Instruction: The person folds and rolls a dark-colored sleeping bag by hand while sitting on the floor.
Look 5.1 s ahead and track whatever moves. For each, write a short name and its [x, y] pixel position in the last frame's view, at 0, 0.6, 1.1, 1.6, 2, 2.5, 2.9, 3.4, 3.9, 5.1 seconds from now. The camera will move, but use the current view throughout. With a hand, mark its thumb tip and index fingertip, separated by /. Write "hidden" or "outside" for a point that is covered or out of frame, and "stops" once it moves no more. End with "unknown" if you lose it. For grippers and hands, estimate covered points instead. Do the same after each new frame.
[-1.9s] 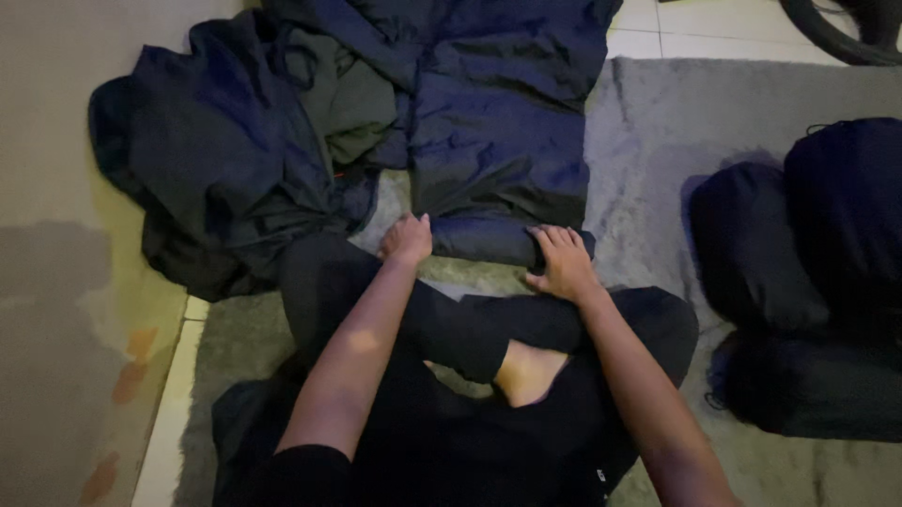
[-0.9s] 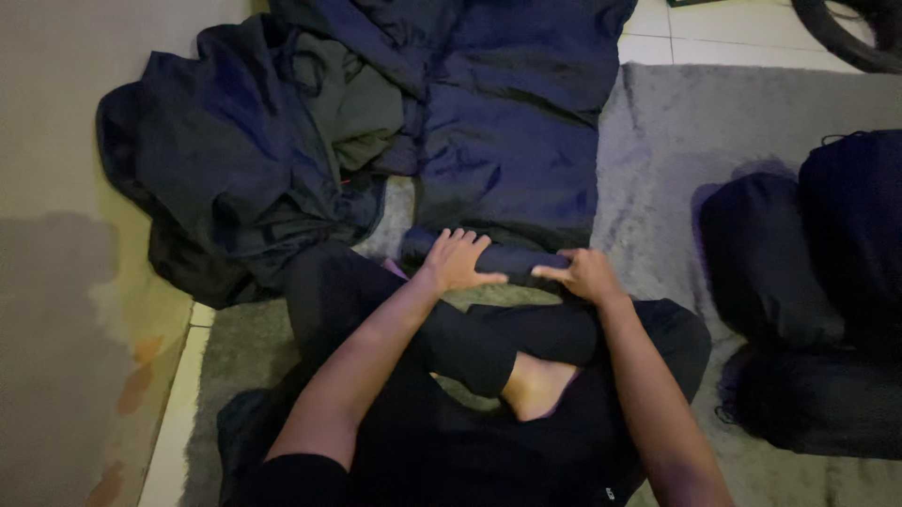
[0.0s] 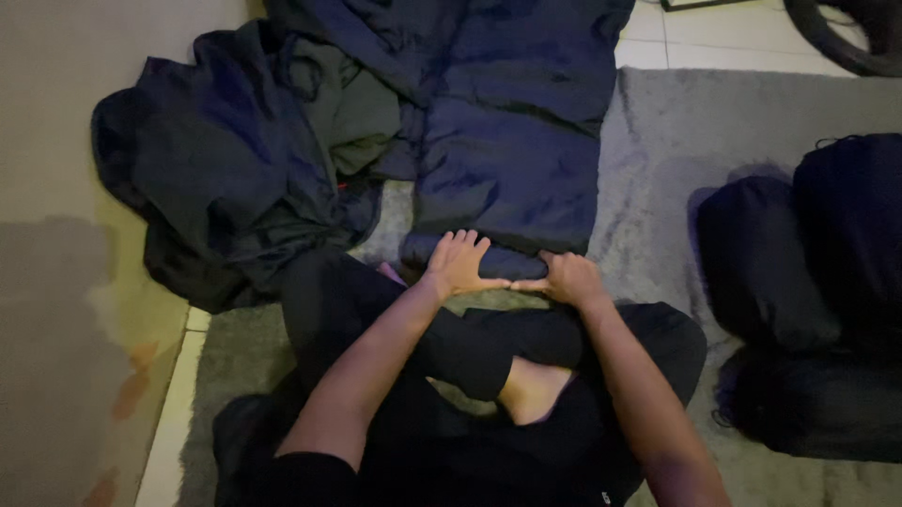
left hand: [511, 292]/[487, 250] [515, 275]/[494, 244] [511, 292]/[491, 247] [497, 254]/[467, 258] [510, 272]/[488, 245] [456, 217]/[435, 243] [448, 225]/[406, 226] [443, 211]/[419, 221] [431, 225]/[418, 247] [492, 281]/[487, 237]
right hand: [516, 297]/[546, 274] [520, 263]/[544, 269] [515, 259]/[532, 256] [522, 266]/[530, 258] [520, 289]/[522, 255] [540, 250]/[562, 254] [559, 242]/[569, 241] [578, 229]/[583, 249] [591, 225]/[581, 253] [528, 289]/[545, 242]

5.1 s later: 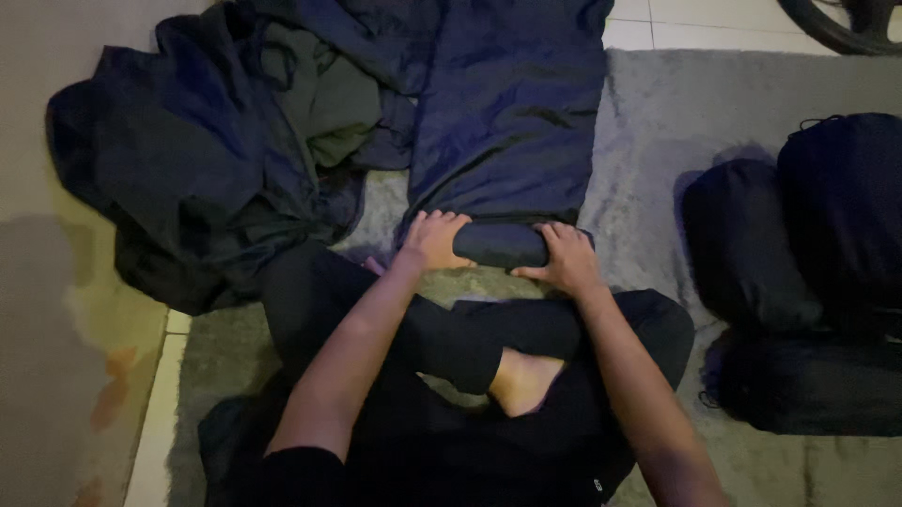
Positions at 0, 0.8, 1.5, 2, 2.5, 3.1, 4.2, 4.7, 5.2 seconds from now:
left hand: [481, 272]/[476, 227] [499, 223]/[474, 219] [475, 215]/[456, 216] [465, 277]/[469, 228] [487, 247]/[470, 226] [499, 224]/[482, 224] [491, 219]/[469, 230] [479, 281]/[478, 231] [501, 260]/[478, 223]
right hand: [518, 279]/[534, 231] [549, 227]/[568, 233] [536, 277]/[548, 227] [546, 277]/[556, 259] [529, 247]/[535, 244] [566, 223]/[574, 220] [529, 258]/[543, 228] [528, 279]/[535, 241] [544, 239]/[549, 229]

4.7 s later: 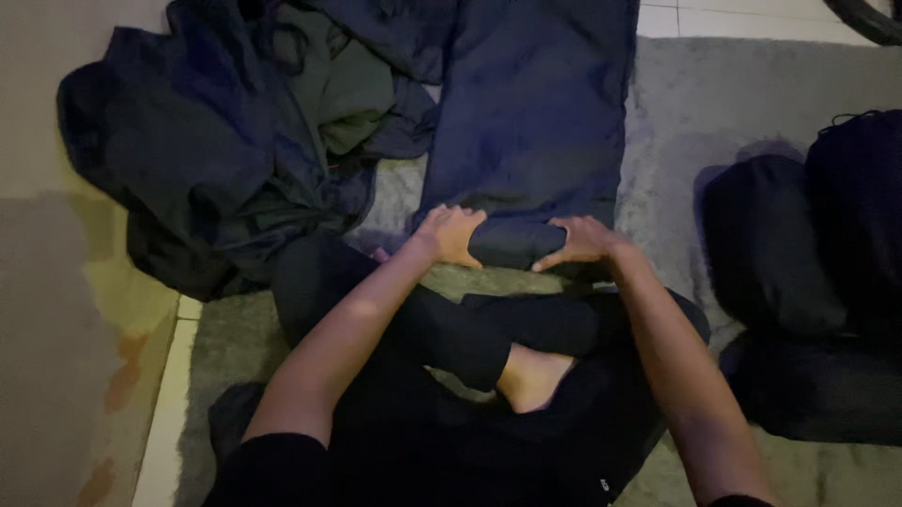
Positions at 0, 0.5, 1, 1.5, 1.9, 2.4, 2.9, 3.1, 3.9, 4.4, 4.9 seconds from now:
folded dark navy sleeping bag: [530, 144] [528, 134] [535, 131] [525, 129] [526, 127] [526, 122] [522, 119] [522, 125] [525, 127] [522, 126] [525, 120]
left hand: [487, 276]/[487, 225] [510, 255]/[487, 217] [488, 268]/[483, 205] [493, 246]/[467, 217] [496, 271]/[508, 204] [498, 245]/[486, 198] [483, 211]/[458, 191] [484, 208]/[458, 189] [430, 176]/[432, 199] [491, 252]/[486, 191] [472, 248]/[476, 183]
right hand: [538, 275]/[546, 236] [555, 235]/[561, 224] [543, 225]/[562, 222] [545, 224]/[564, 222] [538, 207]/[555, 215] [546, 260]/[549, 205] [542, 215]/[559, 202] [568, 197]/[578, 200] [588, 198]/[600, 213] [585, 206]/[608, 198] [555, 254]/[560, 193]

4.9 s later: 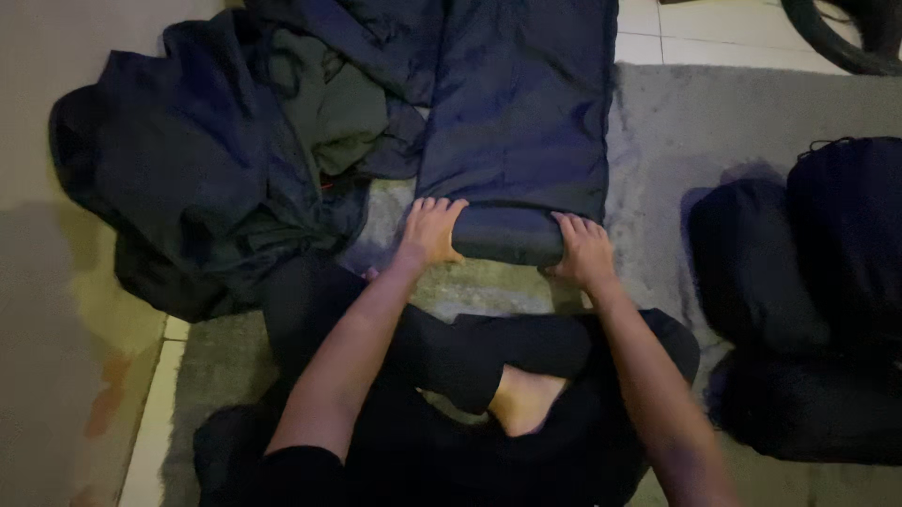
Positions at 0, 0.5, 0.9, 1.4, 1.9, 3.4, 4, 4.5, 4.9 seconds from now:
left hand: [466, 269]/[470, 205] [487, 253]/[458, 236] [496, 282]/[487, 224] [487, 290]/[483, 237] [499, 271]/[477, 237] [512, 240]/[486, 233] [498, 309]/[496, 248] [501, 272]/[477, 238] [448, 224]/[423, 237]
right hand: [548, 274]/[552, 215] [537, 292]/[546, 251] [541, 289]/[552, 250] [533, 300]/[554, 244] [524, 266]/[550, 242] [536, 235]/[555, 250] [532, 254]/[542, 244] [543, 242]/[553, 257] [599, 245]/[609, 257]

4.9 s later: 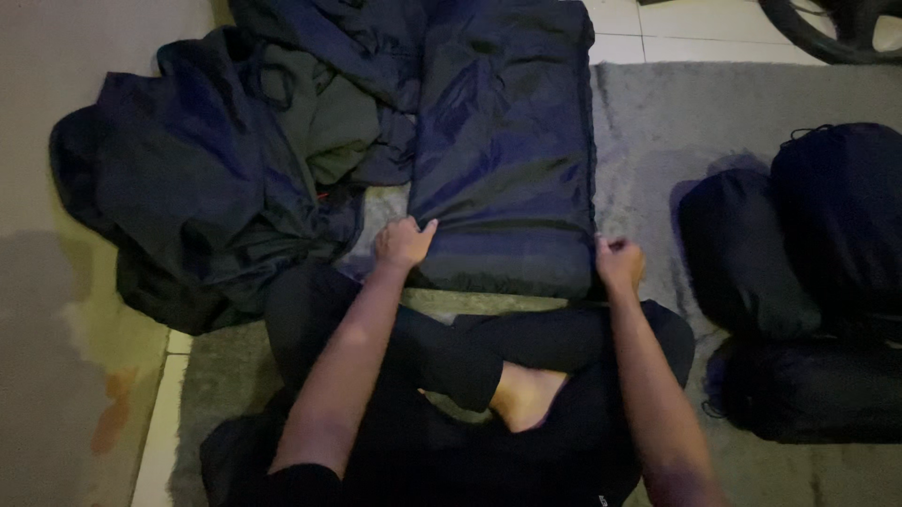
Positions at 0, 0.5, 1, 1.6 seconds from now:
left hand: [445, 223]/[421, 237] [433, 216]/[413, 226] [421, 207]/[413, 218] [436, 209]/[423, 206]
right hand: [595, 239]/[606, 251] [581, 240]/[604, 251] [589, 224]/[593, 229] [587, 224]/[587, 236]

